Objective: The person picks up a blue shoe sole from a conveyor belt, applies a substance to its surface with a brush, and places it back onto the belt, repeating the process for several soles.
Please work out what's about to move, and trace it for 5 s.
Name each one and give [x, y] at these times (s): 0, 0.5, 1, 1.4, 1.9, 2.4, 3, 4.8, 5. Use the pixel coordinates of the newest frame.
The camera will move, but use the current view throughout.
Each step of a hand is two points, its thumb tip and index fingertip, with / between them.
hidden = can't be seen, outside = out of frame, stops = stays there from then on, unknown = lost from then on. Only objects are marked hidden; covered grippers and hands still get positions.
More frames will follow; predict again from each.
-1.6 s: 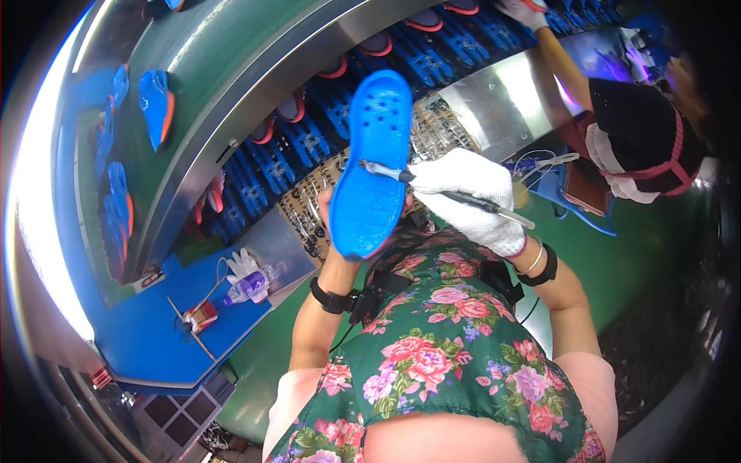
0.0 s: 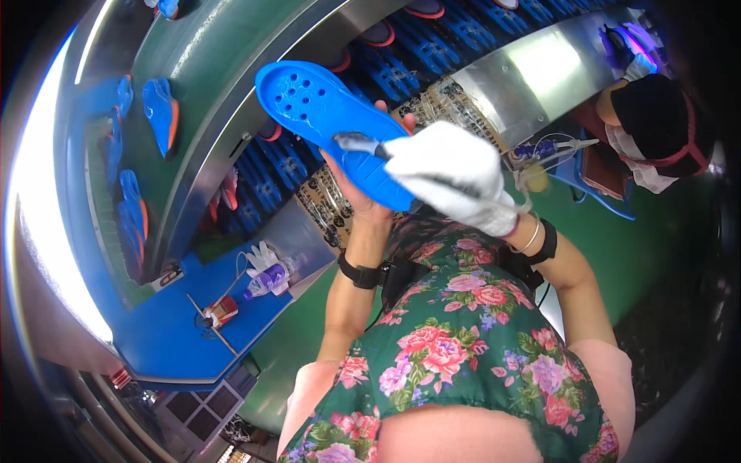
blue shoe sole with orange edge: [338, 133] [345, 139] [378, 142] [392, 142] [380, 136] [368, 147] [234, 136] outside hidden
blue shoe sole with orange edge: [160, 115] [160, 115] [160, 115] [160, 115] [160, 115] [160, 115] [160, 115] [223, 77] [281, 144]
glue brush with tube: [417, 171] [441, 221] [434, 239] [430, 232] [436, 187] [433, 226] [460, 172] [468, 154] [453, 151]
left hand: [310, 152]/[369, 105] [300, 155]/[377, 110] [338, 151]/[399, 124] [350, 148]/[411, 139] [342, 141]/[390, 135] [337, 153]/[394, 141] [217, 186]/[293, 96] [209, 115]/[198, 108] [293, 159]/[283, 133]
right hand: [405, 189]/[392, 175] [419, 234]/[409, 227] [424, 249]/[414, 246] [428, 244]/[411, 244] [424, 197]/[416, 183] [415, 235]/[401, 231] [466, 177]/[450, 158] [463, 157]/[454, 142] [459, 156]/[445, 136]

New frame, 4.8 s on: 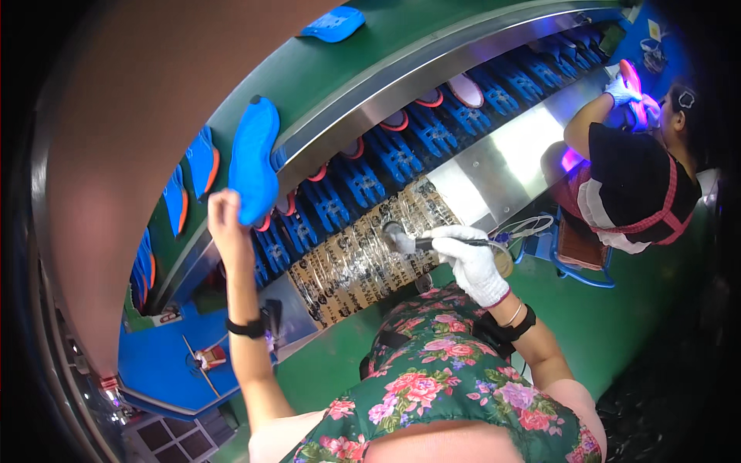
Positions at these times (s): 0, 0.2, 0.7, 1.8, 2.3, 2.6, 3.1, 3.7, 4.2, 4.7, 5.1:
blue shoe sole with orange edge: [254, 160] [293, 226] [357, 249] [355, 236] [341, 244] [334, 239] [333, 240] [363, 238] [385, 243] [381, 240] [373, 236]
glue brush with tube: [440, 243] [424, 242] [386, 229] [382, 262] [401, 283] [395, 305] [404, 303] [406, 298] [424, 249] [425, 264] [418, 255]
left hand: [239, 189]/[229, 181] [302, 239]/[295, 216] [305, 251]/[350, 217] [308, 244]/[347, 218] [294, 248]/[360, 224] [287, 246]/[354, 225] [281, 239]/[343, 214] [312, 208]/[381, 215] [373, 236]/[388, 224] [326, 250]/[368, 231] [346, 250]/[387, 223]
right hand: [435, 245]/[429, 233] [428, 245]/[418, 231] [379, 240]/[372, 220] [373, 273]/[358, 263] [385, 291]/[380, 284] [387, 313]/[378, 305] [391, 313]/[380, 306] [394, 312]/[386, 308] [420, 254]/[413, 244] [409, 266]/[404, 258] [409, 260]/[399, 247]

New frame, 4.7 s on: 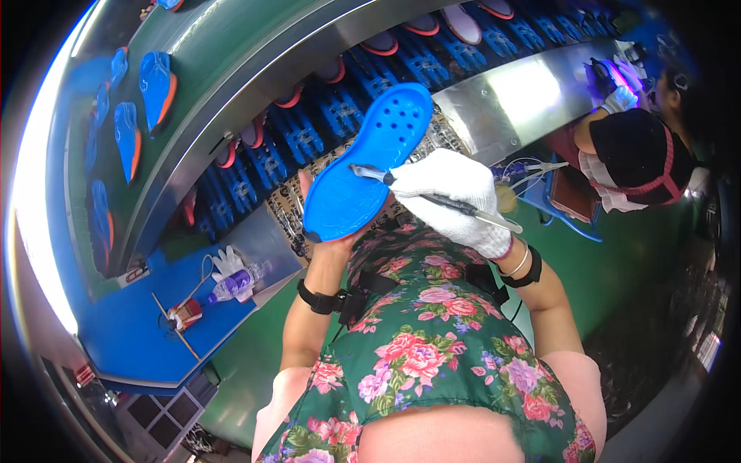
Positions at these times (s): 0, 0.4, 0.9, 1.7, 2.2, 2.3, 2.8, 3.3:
blue shoe sole with orange edge: [368, 164] [360, 159] [359, 151] [321, 145] [318, 143] [317, 149] [342, 135] [385, 141]
glue brush with tube: [428, 194] [424, 182] [386, 197] [398, 189] [400, 217] [401, 237] [406, 221] [407, 241]
left hand: [302, 176]/[353, 154] [325, 176]/[376, 146] [348, 180]/[380, 160] [296, 169]/[355, 130] [287, 165]/[357, 129] [286, 166]/[362, 132] [292, 153]/[371, 129] [333, 146]/[394, 149]
right hand: [407, 196]/[403, 185] [410, 188]/[400, 170] [385, 188]/[362, 165] [382, 195]/[374, 180] [386, 226]/[372, 218] [388, 245]/[376, 237] [396, 235]/[388, 229] [406, 260]/[390, 256]

